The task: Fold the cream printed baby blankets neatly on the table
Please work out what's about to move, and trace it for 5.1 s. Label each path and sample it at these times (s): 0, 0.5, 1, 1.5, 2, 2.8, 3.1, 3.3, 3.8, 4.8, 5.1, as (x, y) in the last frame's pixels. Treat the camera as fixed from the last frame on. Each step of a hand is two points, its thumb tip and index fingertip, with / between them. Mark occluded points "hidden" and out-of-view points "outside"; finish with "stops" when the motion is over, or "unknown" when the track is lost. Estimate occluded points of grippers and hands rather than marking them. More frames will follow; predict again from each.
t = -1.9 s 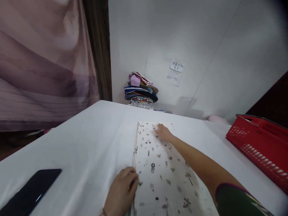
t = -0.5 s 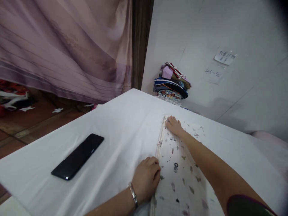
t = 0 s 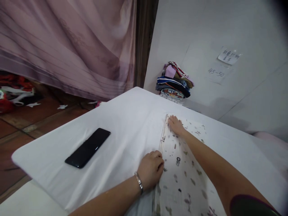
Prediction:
left hand: (162, 164)/(164, 168) (160, 159)/(162, 153) (159, 161)/(163, 153) (161, 163)/(165, 159) (162, 162)/(166, 161) (165, 162)/(164, 152) (165, 164)/(165, 155) (165, 165)/(165, 154) (165, 167)/(166, 156) (164, 168)/(166, 165) (164, 168)/(166, 165)
right hand: (169, 120)/(169, 117) (172, 125)/(169, 121) (168, 129)/(162, 127) (168, 130)/(164, 131) (167, 130)/(163, 132) (169, 130)/(165, 132) (167, 130)/(164, 133) (167, 130)/(162, 132) (168, 135)/(165, 135) (169, 122)/(167, 122) (169, 122)/(167, 123)

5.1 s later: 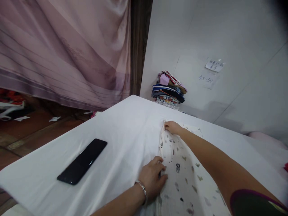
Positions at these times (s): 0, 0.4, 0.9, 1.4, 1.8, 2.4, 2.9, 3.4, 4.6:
cream printed baby blanket: (187, 169) (187, 170) (186, 170) (187, 172) (188, 173) (187, 172) (185, 169) (185, 169) (199, 176)
left hand: (165, 176)/(166, 172) (165, 176)/(166, 173) (165, 176)/(166, 173) (165, 175)/(166, 173) (166, 175)/(166, 173) (166, 177)/(168, 176) (165, 177)/(167, 175) (165, 176)/(168, 175) (166, 185)/(166, 180)
right hand: (167, 128)/(164, 129) (167, 129)/(165, 130) (166, 127)/(164, 127) (167, 138)/(163, 139) (165, 137)/(164, 138) (164, 134)/(164, 135) (166, 125)/(164, 124) (163, 124)/(163, 121) outside/(243, 214)

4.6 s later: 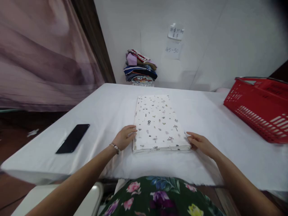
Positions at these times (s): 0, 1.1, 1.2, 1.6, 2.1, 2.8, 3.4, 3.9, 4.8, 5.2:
cream printed baby blanket: (158, 122) (156, 124) (156, 123) (154, 123) (154, 123) (154, 124) (153, 124) (154, 124) (156, 123) (157, 123)
left hand: (135, 133)/(137, 131) (132, 146)/(131, 149) (133, 147)/(132, 150) (135, 148)/(133, 151) (133, 149)/(134, 151) (133, 151)/(133, 151) (135, 150)/(134, 152) (133, 152)/(133, 154) (139, 131)/(135, 133) (137, 128)/(136, 129)
right hand: (190, 137)/(186, 133) (161, 150)/(157, 147) (148, 152)/(146, 150) (140, 147)/(139, 149) (138, 153)/(138, 150) (141, 150)/(141, 152) (140, 145)/(139, 145) (139, 154)/(136, 150) stops

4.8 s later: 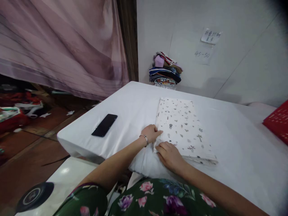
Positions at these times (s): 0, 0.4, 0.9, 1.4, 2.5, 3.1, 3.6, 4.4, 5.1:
left hand: (162, 131)/(157, 133) (159, 128)/(157, 129) (166, 130)/(165, 122) (166, 130)/(164, 123) (164, 154)/(169, 140) (164, 152)/(169, 140) (163, 152)/(166, 140) (167, 149)/(168, 137) (173, 124)/(167, 115)
right hand: (158, 153)/(156, 151) (158, 153)/(156, 151) (158, 154)/(156, 150) (195, 151)/(190, 141) (215, 160)/(213, 149) (218, 159)/(213, 149) (218, 163)/(212, 153) (200, 156)/(196, 141) (187, 125)/(189, 119)

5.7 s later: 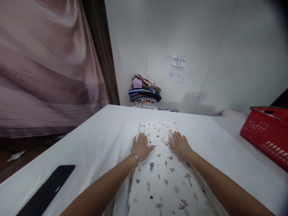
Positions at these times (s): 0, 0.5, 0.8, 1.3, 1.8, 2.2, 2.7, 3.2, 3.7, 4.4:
cream printed baby blanket: (162, 165) (161, 166) (161, 166) (162, 165) (162, 167) (164, 166) (164, 167) (164, 166) (165, 178) (160, 140)
left hand: (153, 145)/(146, 136) (151, 137)/(145, 131) (152, 129)/(146, 125) (151, 129)/(145, 125) (148, 158)/(145, 146) (128, 193)/(140, 183) outside/(146, 207) outside/(144, 212) outside (146, 122)/(148, 125)

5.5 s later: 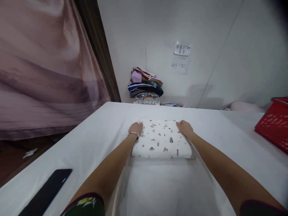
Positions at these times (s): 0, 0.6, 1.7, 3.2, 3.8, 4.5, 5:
cream printed baby blanket: (161, 139) (161, 139) (161, 138) (192, 167) (201, 170) (195, 172) (194, 173)
left hand: (141, 123)/(140, 126) (142, 124)/(139, 126) (152, 137)/(148, 129) (162, 171)/(160, 175) (182, 181)/(171, 166) (169, 141)/(170, 135) (171, 135)/(173, 133)
right hand: (178, 122)/(179, 125) (178, 123)/(180, 125) (173, 136)/(175, 129) (219, 148)/(225, 145) (219, 157)/(225, 149) (174, 142)/(177, 141) (175, 142)/(174, 140)

